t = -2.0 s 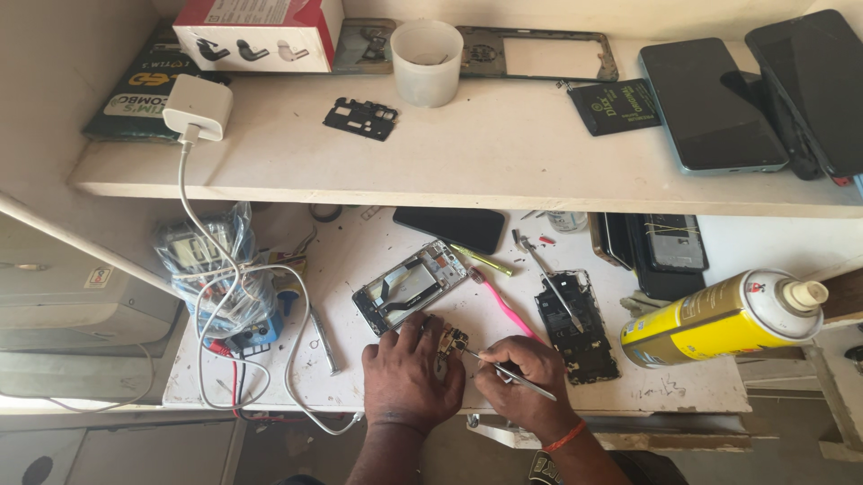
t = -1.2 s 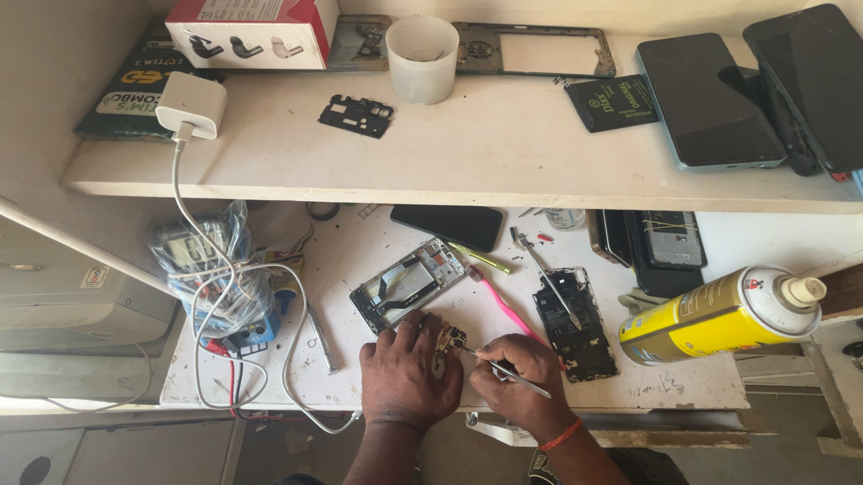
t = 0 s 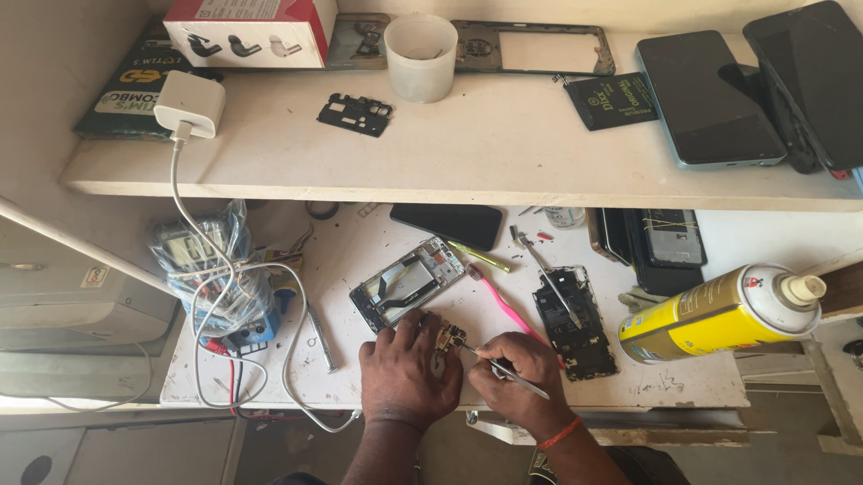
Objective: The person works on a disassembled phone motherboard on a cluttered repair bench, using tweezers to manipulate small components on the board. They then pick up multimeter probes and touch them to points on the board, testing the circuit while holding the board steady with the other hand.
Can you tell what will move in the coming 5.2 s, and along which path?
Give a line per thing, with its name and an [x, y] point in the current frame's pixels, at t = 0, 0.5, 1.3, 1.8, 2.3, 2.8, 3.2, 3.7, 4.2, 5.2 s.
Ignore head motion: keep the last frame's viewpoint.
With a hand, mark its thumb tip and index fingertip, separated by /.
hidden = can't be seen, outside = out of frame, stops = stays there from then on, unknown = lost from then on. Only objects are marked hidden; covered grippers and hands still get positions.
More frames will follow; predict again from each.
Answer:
metal tweezers: [503, 370] [509, 371] [499, 364] [500, 380] [515, 370] [523, 372] [516, 369] [512, 376] [511, 375] [505, 382]
right hand: [480, 361]/[487, 354] [486, 359]/[489, 348] [481, 348]/[480, 326] [482, 362]/[476, 341] [495, 351]/[495, 333] [498, 360]/[499, 346] [490, 359]/[492, 347] [489, 362]/[490, 350] [488, 362]/[492, 351] [483, 363]/[485, 354]

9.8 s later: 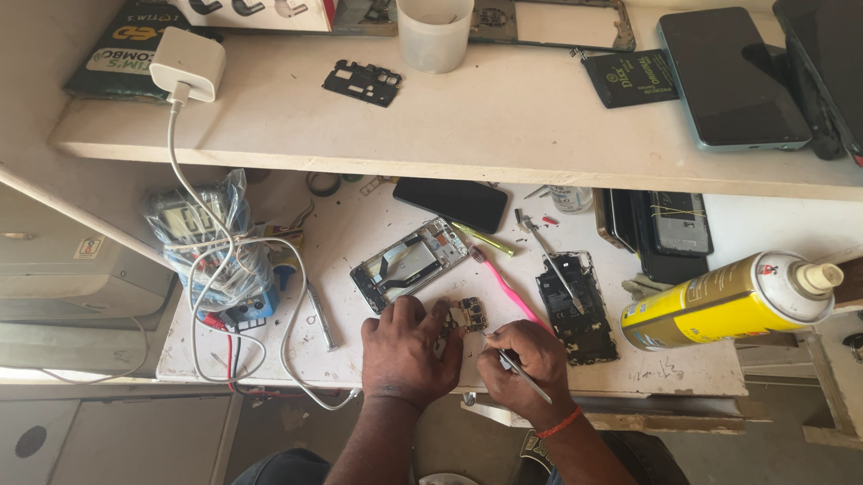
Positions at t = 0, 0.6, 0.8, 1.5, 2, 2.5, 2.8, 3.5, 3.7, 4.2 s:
metal tweezers: [516, 368] [517, 363] [517, 363] [514, 359] [514, 358] [521, 348] stops
right hand: [491, 345]/[496, 341] [490, 342]/[498, 334] [490, 341]/[497, 335] [488, 340]/[494, 329] [488, 340]/[494, 327] [494, 329]/[500, 320] [488, 331]/[492, 320] stops

